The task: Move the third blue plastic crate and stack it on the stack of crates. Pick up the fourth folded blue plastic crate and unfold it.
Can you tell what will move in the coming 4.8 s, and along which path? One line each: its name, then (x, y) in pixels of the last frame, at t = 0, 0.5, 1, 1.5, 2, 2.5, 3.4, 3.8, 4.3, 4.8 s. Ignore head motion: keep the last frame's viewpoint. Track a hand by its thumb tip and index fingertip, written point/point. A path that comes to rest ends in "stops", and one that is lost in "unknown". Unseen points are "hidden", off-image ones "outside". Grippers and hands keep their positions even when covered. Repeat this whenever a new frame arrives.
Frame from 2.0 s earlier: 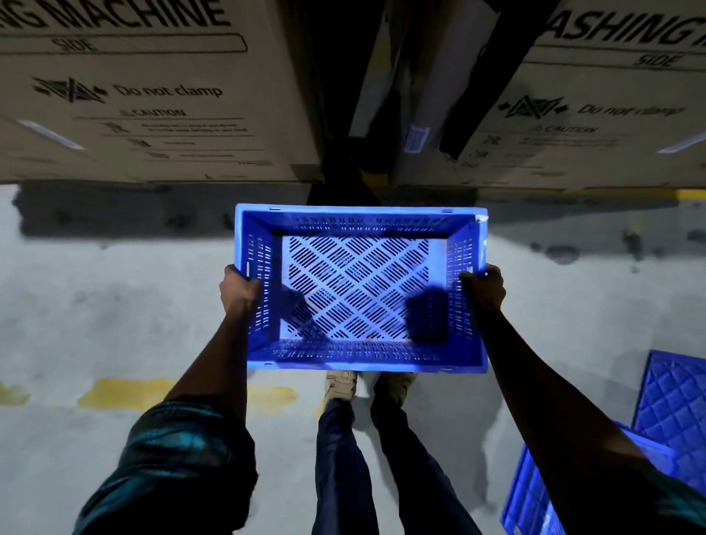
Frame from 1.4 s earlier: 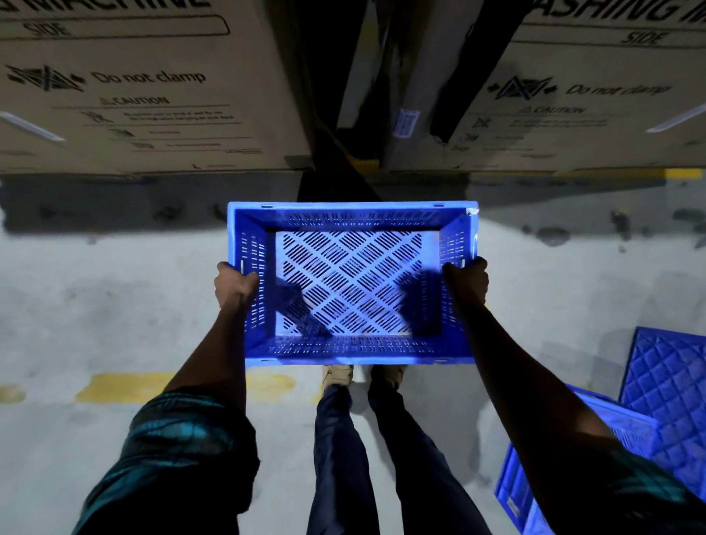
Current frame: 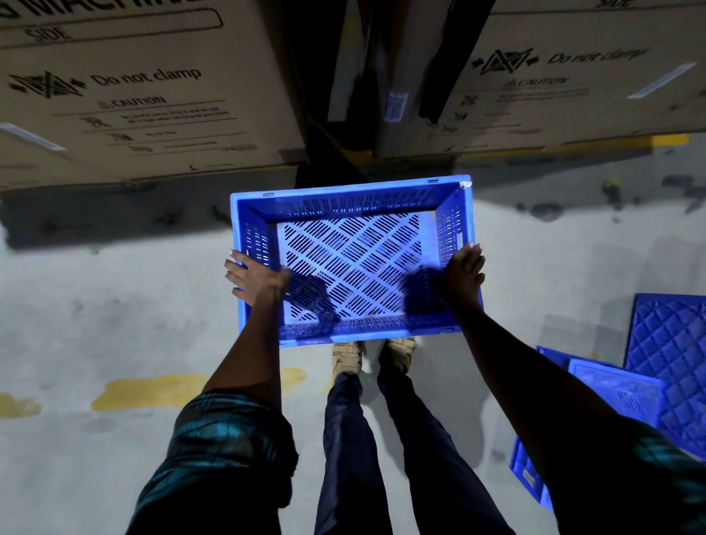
blue plastic crate: (354, 261) (353, 257) (357, 231) stops
left hand: (286, 270)/(230, 255) (290, 268)/(243, 255) (368, 323)/(357, 306) (591, 516)/(583, 481) outside outside outside outside (621, 449)/(617, 438) (607, 460)/(604, 446)
right hand: (430, 280)/(469, 252) (431, 286)/(468, 257) (501, 364)/(509, 342) outside outside outside outside outside (627, 518)/(611, 526) (618, 504)/(601, 508)

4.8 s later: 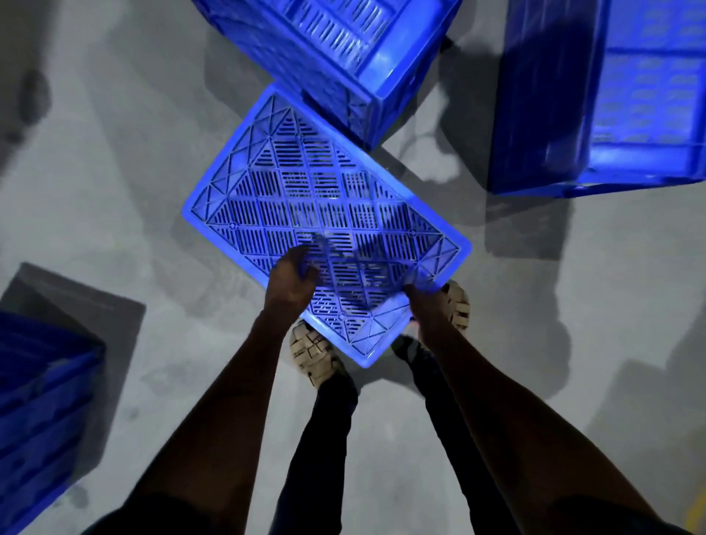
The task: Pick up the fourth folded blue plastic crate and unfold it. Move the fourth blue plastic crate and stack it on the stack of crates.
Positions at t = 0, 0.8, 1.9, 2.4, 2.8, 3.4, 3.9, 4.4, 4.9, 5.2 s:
blue plastic crate: (327, 224) (316, 252) (196, 114) (200, 122) (246, 203) (209, 456) outside outside outside outside
left hand: (313, 270)/(304, 255) (218, 285)/(218, 260) (145, 226)/(100, 185) (159, 284)/(125, 221) (121, 348)/(70, 283) outside unknown
right hand: (398, 278)/(409, 292) (287, 216)/(297, 239) (240, 220)/(189, 173) (221, 217)/(185, 182) (182, 276)/(180, 237) unknown

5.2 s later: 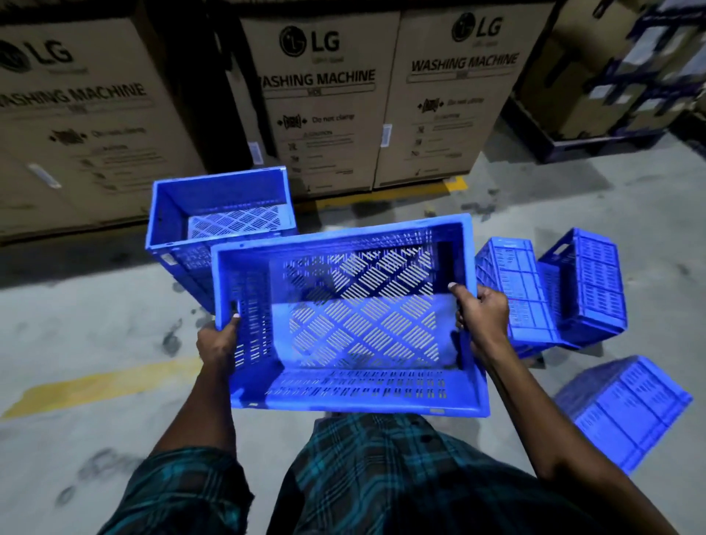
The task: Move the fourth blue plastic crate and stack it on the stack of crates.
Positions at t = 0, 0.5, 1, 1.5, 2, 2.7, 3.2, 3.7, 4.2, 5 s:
blue plastic crate: (351, 320) (283, 299) (241, 247) (197, 194) (173, 169) (192, 154) (200, 154) (191, 145) stops
left hand: (238, 317)/(233, 332) (166, 309)/(161, 323) (132, 276)/(127, 292) (94, 212)/(90, 227) (91, 180)/(88, 191) (121, 172)/(124, 177) unknown
right hand: (451, 285)/(459, 307) (383, 267)/(386, 267) (327, 213)/(333, 217) (285, 174)/(292, 180) (263, 158)/(271, 166) (268, 150)/(276, 154) (264, 145)/(274, 148) (260, 147)/(266, 148) (264, 162)/(275, 159) (277, 170)/(278, 171)

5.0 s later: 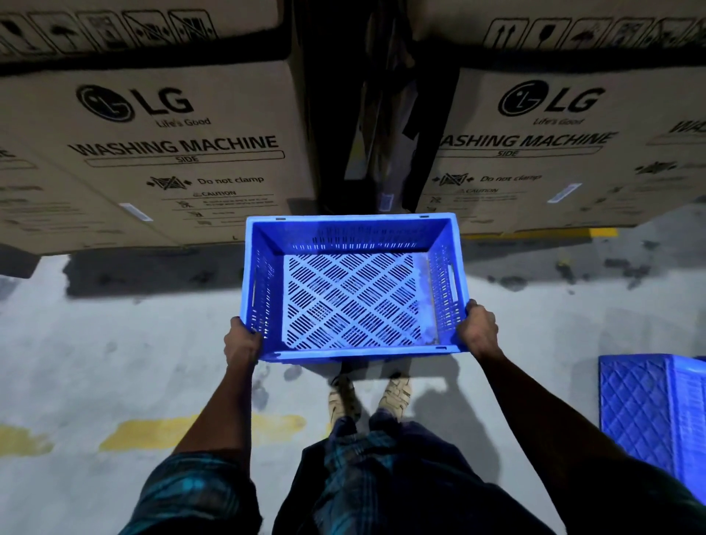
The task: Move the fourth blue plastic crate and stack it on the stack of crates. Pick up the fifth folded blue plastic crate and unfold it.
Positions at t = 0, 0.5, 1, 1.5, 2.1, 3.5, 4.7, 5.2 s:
blue plastic crate: (354, 289) (355, 295) (356, 298) (355, 299) (357, 297) (337, 265) stops
left hand: (256, 337)/(246, 332) (253, 346)/(246, 341) (251, 353)/(246, 346) (252, 350)/(248, 343) (257, 352)/(247, 344) (438, 394)/(430, 361) outside outside
right hand: (470, 325)/(467, 318) (468, 342)/(469, 319) (471, 347)/(472, 317) (470, 346)/(470, 322) (469, 353)/(476, 323) (548, 445)/(561, 423) outside outside

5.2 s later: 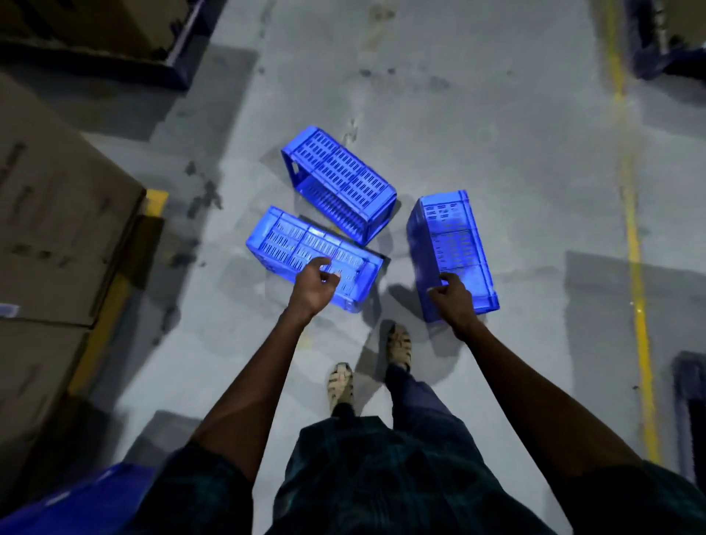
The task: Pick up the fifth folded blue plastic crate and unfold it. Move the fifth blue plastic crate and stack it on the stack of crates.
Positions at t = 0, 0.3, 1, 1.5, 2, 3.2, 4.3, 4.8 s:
blue plastic crate: (314, 258) (314, 258) (306, 259) (298, 274) (300, 278) (255, 266) (239, 246) (235, 264)
left hand: (337, 277)/(329, 266) (346, 253)/(337, 248) (336, 269)/(324, 255) (328, 276)/(317, 278) (307, 258)/(307, 286) (247, 301)/(254, 307) (233, 337)/(247, 354) (166, 403)/(187, 435)
right hand: (427, 293)/(437, 282) (417, 263)/(423, 256) (373, 247)/(374, 257) (360, 271)/(360, 275) (341, 270)/(345, 272) (310, 229)/(332, 239) (263, 203)/(281, 214) (258, 253)/(268, 259)

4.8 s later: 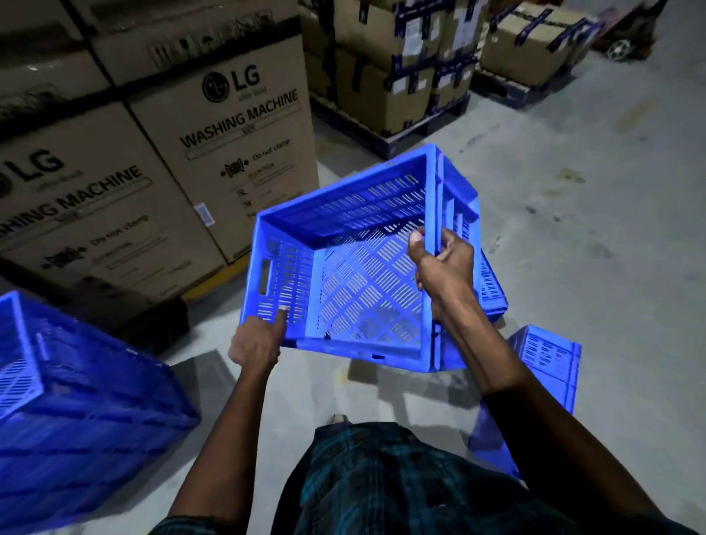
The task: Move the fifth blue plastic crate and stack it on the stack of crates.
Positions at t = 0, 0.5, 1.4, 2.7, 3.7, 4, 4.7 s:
blue plastic crate: (362, 265) (298, 261) (230, 314) outside outside outside outside
left hand: (281, 303)/(269, 339) (213, 304)/(182, 313) (129, 337)/(128, 351) outside outside outside outside
right hand: (415, 232)/(418, 238) (357, 225)/(359, 223) (310, 277)/(311, 269) (56, 506)/(91, 474) outside outside outside

